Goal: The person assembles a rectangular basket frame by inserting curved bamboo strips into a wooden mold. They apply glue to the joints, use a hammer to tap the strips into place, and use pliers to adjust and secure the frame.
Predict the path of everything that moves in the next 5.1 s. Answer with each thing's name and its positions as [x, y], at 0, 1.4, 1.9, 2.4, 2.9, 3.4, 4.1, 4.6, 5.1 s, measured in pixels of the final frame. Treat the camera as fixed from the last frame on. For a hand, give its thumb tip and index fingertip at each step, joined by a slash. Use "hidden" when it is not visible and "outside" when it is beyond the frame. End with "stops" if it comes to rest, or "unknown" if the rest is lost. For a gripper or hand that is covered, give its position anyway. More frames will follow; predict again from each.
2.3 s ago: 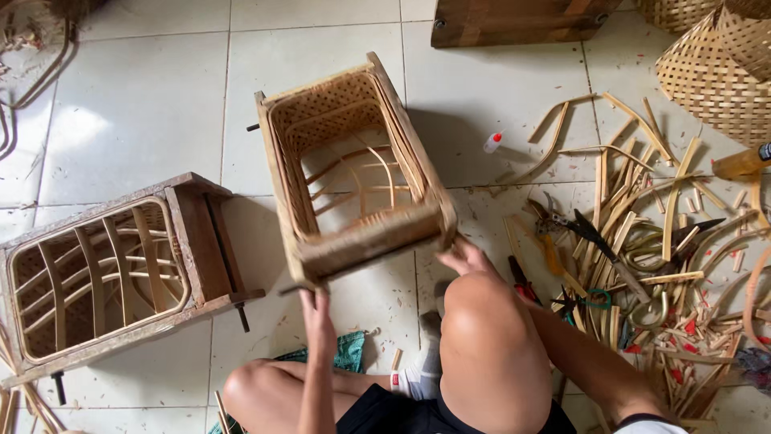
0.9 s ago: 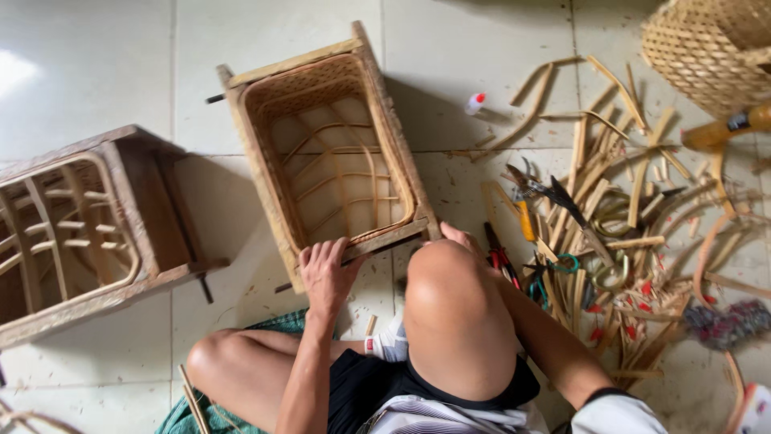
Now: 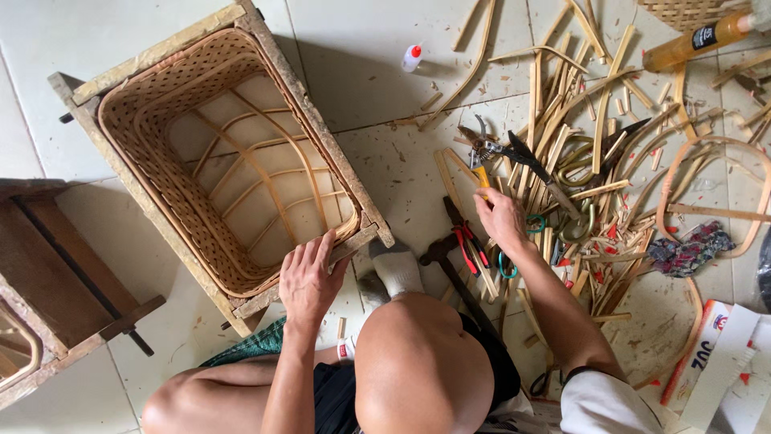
wooden mold with woven bamboo basket: [227, 166] [232, 165] [225, 157] [239, 154] [242, 148] [249, 147] [257, 136] [244, 140] [236, 137]
knife with long wooden handle: [546, 180] [546, 180] [563, 192] [433, 231] [430, 229] [436, 229] [266, 315] [275, 316] [257, 326]
left hand: [346, 255]/[330, 229] [349, 256]/[330, 234] [354, 250]/[329, 219] [364, 236]/[350, 205] [367, 227]/[358, 198] [367, 224]/[362, 199] [254, 268]/[241, 249] [256, 251]/[219, 233] [253, 253]/[213, 234]
right hand: [473, 201]/[475, 193] [506, 214]/[509, 202] [553, 181]/[560, 176] [439, 228]/[415, 204] [442, 217]/[410, 194] [449, 219]/[420, 196] [313, 286]/[290, 258] [305, 289]/[299, 262] [300, 293]/[277, 262]

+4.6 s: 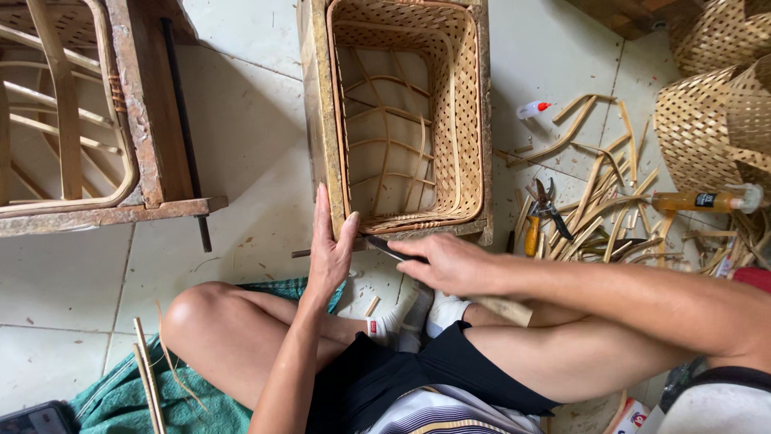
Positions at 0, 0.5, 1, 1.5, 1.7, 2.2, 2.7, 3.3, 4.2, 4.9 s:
wooden mold with woven bamboo basket: [400, 121] [400, 115] [401, 113] [404, 113] [401, 110] [402, 121] [391, 145] [392, 148] [365, 162] [369, 151]
knife with long wooden handle: [446, 278] [457, 277] [435, 91] [382, 53] [311, 37] outside outside outside [529, 36] [543, 62]
left hand: [353, 217]/[321, 185] [355, 218]/[321, 184] [363, 206]/[346, 171] [362, 208]/[348, 172] [363, 209]/[346, 170] [354, 187]/[314, 150] [333, 112]/[287, 73] [330, 122]/[286, 78] [351, 50]/outside [406, 60]/[382, 29]
right hand: [404, 269]/[394, 243] [410, 271]/[394, 235] [400, 126]/[392, 110] [376, 103]/[386, 85] [335, 106]/[359, 94] outside outside/[393, 7] outside [494, 38]/[486, 50] [498, 63]/[497, 74]

